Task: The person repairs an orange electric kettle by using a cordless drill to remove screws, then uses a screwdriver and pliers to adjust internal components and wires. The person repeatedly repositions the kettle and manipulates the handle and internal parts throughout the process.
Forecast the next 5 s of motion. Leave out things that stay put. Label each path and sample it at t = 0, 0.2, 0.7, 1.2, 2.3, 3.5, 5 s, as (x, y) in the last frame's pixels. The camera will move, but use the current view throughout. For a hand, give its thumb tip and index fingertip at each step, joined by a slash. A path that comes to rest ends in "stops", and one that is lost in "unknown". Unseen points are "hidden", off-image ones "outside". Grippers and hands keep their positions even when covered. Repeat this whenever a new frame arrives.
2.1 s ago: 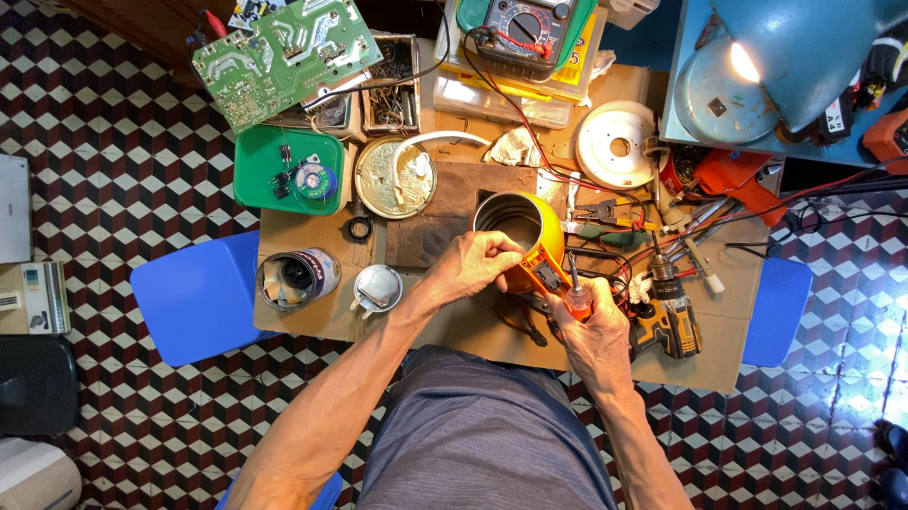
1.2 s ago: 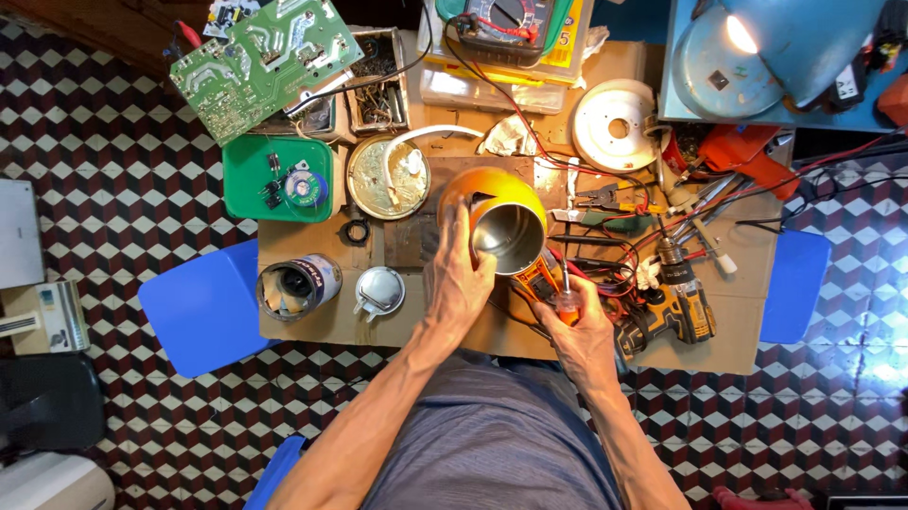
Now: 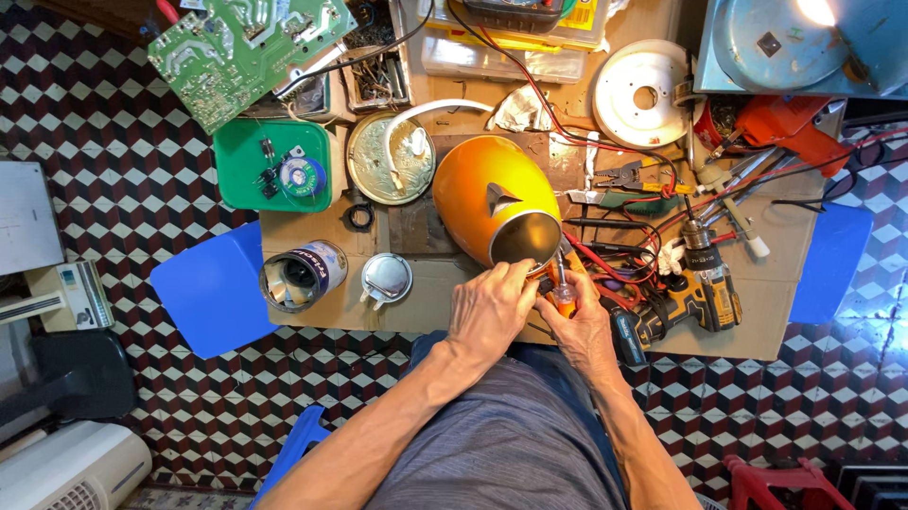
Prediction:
orange electric kettle: (497, 201) (503, 198) (508, 200) (508, 201) (508, 203) (503, 188) (460, 201)
orange-handled screwdriver: (563, 290) (567, 290) (573, 295) (573, 295) (573, 295) (553, 287) (538, 200)
left hand: (534, 283)/(529, 259) (534, 283)/(526, 261) (549, 280)/(541, 268) (547, 278)/(545, 264) (546, 280)/(533, 265) (526, 267)/(517, 247) (384, 202)/(387, 162)
right hand: (538, 301)/(560, 274) (538, 302)/(561, 277) (543, 303)/(564, 282) (543, 303)/(563, 282) (544, 303)/(563, 282) (527, 294)/(542, 276) (526, 225)/(521, 171)

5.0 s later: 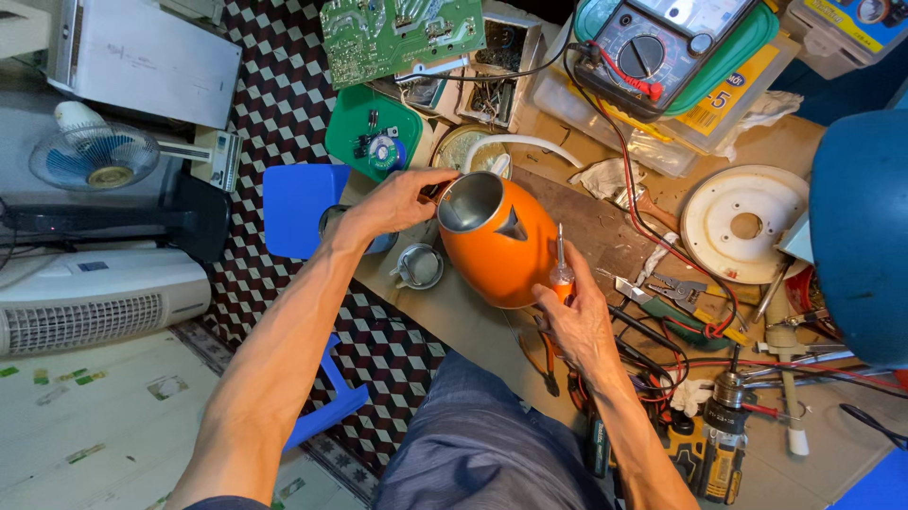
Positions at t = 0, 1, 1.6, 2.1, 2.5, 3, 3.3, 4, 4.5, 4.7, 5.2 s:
orange electric kettle: (495, 238) (495, 225) (507, 236) (513, 247) (523, 255) (514, 248) (521, 248) (530, 232) stops
orange-handled screwdriver: (562, 275) (559, 264) (575, 289) (578, 304) (592, 315) (628, 348) (670, 394) (661, 406) (550, 268) (550, 251) (545, 248)
left hand: (434, 205)/(456, 174) (447, 191)/(465, 159) (455, 193)/(486, 166) (467, 210)/(507, 178) (494, 230)/(513, 199) (486, 215)/(501, 193) (483, 224)/(513, 196) (494, 200)/(489, 194) (506, 165)/(518, 174) (512, 164)/(518, 168) (510, 162)/(519, 166)
right hand: (535, 291)/(563, 241) (536, 282)/(558, 231) (551, 304)/(574, 250) (556, 314)/(576, 264) (569, 317)/(587, 273) (617, 357)/(638, 328) (668, 392)/(679, 376) (684, 421)/(663, 399) (540, 301)/(563, 272) (541, 277)/(563, 259) (537, 272)/(559, 255)

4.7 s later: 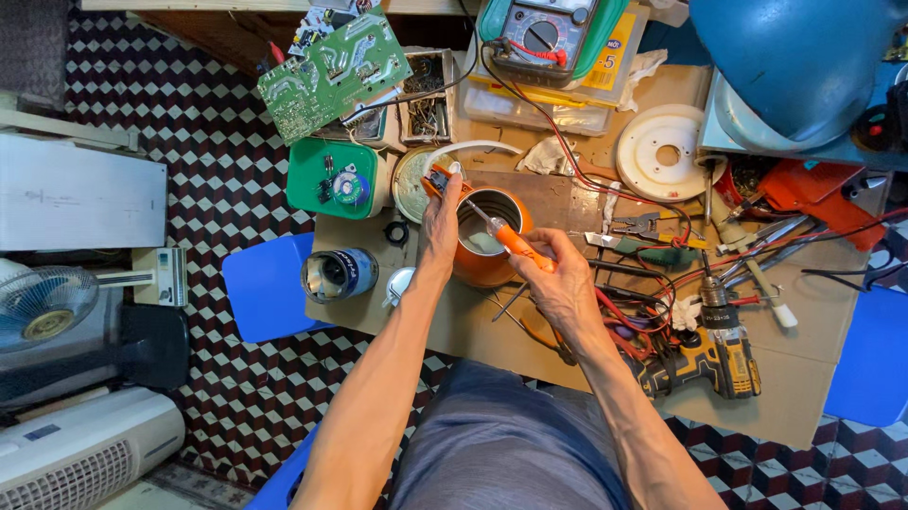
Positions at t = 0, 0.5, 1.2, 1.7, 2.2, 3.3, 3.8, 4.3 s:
orange-handled screwdriver: (512, 239) (507, 238) (507, 239) (511, 235) (510, 233) (707, 294) (731, 268) (714, 227)
right hand: (514, 259)/(526, 238) (509, 256)/(521, 237) (508, 257)/(522, 234) (508, 249)/(520, 234) (519, 242)/(524, 249) (703, 309)/(717, 294) (742, 285)/(740, 276) (639, 332)/(637, 333)

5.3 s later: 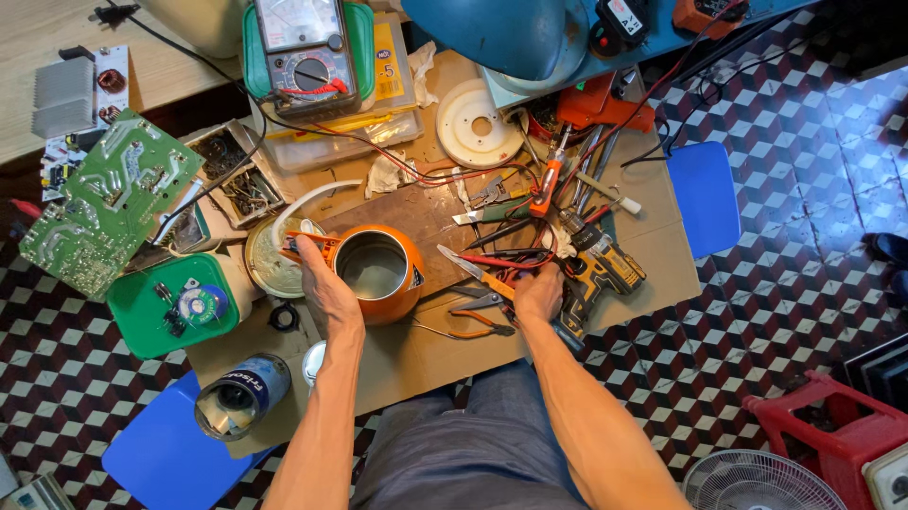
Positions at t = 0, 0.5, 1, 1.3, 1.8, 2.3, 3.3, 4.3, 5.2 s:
orange electric kettle: (376, 272) (381, 273) (377, 270) (383, 266) (387, 265) (414, 261) (407, 275) stops
purple-handled screwdriver: hidden hidden hidden hidden (534, 349) (534, 301) (543, 294) stops
red-handled scissors: (491, 300) (491, 300) (491, 300) (491, 300) (491, 300) (491, 300) (491, 300) (503, 309) (566, 268)
orange-handled knife: (481, 275) (481, 275) (481, 275) (481, 275) (481, 275) (481, 275) (481, 275) (500, 288) (496, 242)
left hand: (299, 243)/(330, 236) (304, 239)/(334, 234) (303, 233)/(334, 227) (304, 231)/(333, 227) (308, 237)/(330, 231) (330, 258)/(335, 239) (344, 353)/(345, 334) (464, 340)/(474, 330) (555, 307)/(510, 266)
right hand: (532, 276)/(544, 270) (545, 279)/(543, 283) (526, 267)/(526, 258) (524, 257)/(523, 264) (547, 356)/(537, 366) (540, 305)/(549, 297) (516, 321)/(523, 312) (525, 328)/(515, 312) (580, 277)/(579, 265)

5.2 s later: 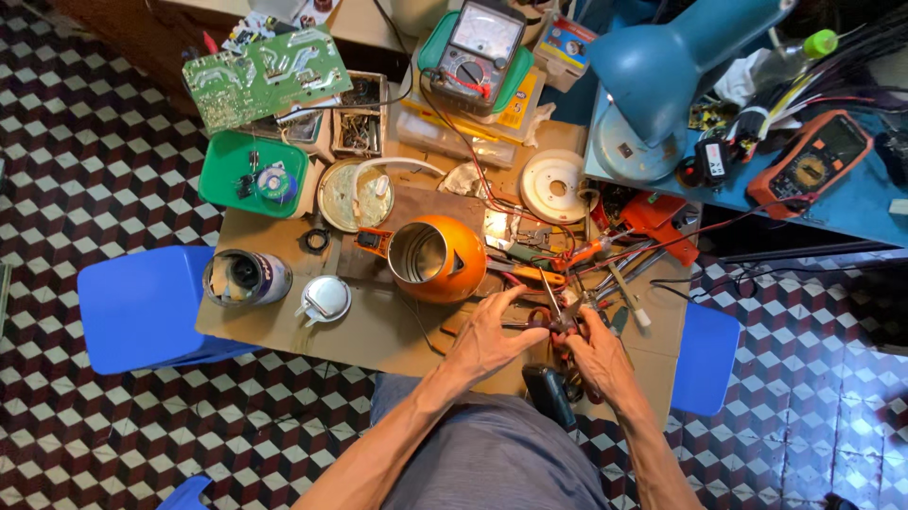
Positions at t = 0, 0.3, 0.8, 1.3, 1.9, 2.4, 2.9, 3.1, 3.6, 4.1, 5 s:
orange electric kettle: (436, 259) (436, 259) (436, 259) (436, 259) (436, 259) (436, 259) (436, 259) (436, 259) (436, 259) (436, 258) (445, 243)
purple-handled screwdriver: (532, 336) (532, 336) (532, 336) (532, 336) (532, 336) (532, 336) (532, 336) (532, 336) (520, 330) (563, 312) (495, 220)
red-handled scissors: (562, 323) (579, 312) (583, 306) (515, 233) outside outside hidden hidden hidden hidden hidden
left hand: (544, 335)/(524, 287) (583, 319)/(569, 283) (577, 289)/(578, 290) (488, 225)/(510, 224) (393, 165)/(392, 151) (398, 241)/(388, 216) (346, 219)/(341, 208) (339, 241)/(341, 239) (350, 255)/(363, 257) (400, 203)/(400, 213) (435, 167)/(430, 185)
right hand: (569, 336)/(572, 329) (585, 328)/(576, 310) (608, 285)/(579, 288) (537, 288)/(584, 245) outside outside (439, 3)/outside (522, 252)/(524, 258) (543, 335)/(537, 322) (574, 335)/(569, 310) (497, 228)/(498, 214)

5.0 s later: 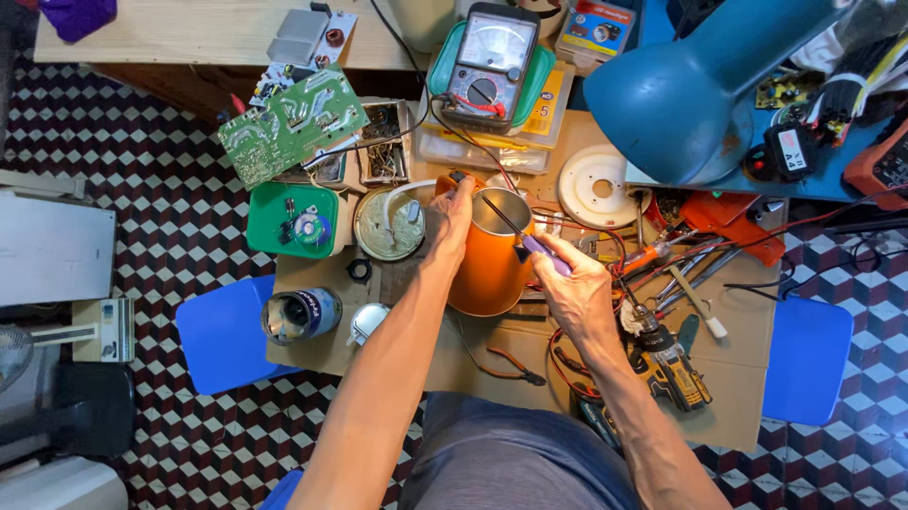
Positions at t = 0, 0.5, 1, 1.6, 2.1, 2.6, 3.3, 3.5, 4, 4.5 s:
right hand: (537, 258)/(538, 238) (538, 238)/(538, 222) (533, 240)/(534, 215) (533, 244)/(534, 231) (525, 256)/(531, 238) (529, 238)/(529, 249) (531, 240)/(535, 257) (524, 247)/(534, 245) (528, 242)/(538, 260) (521, 263)/(529, 246)

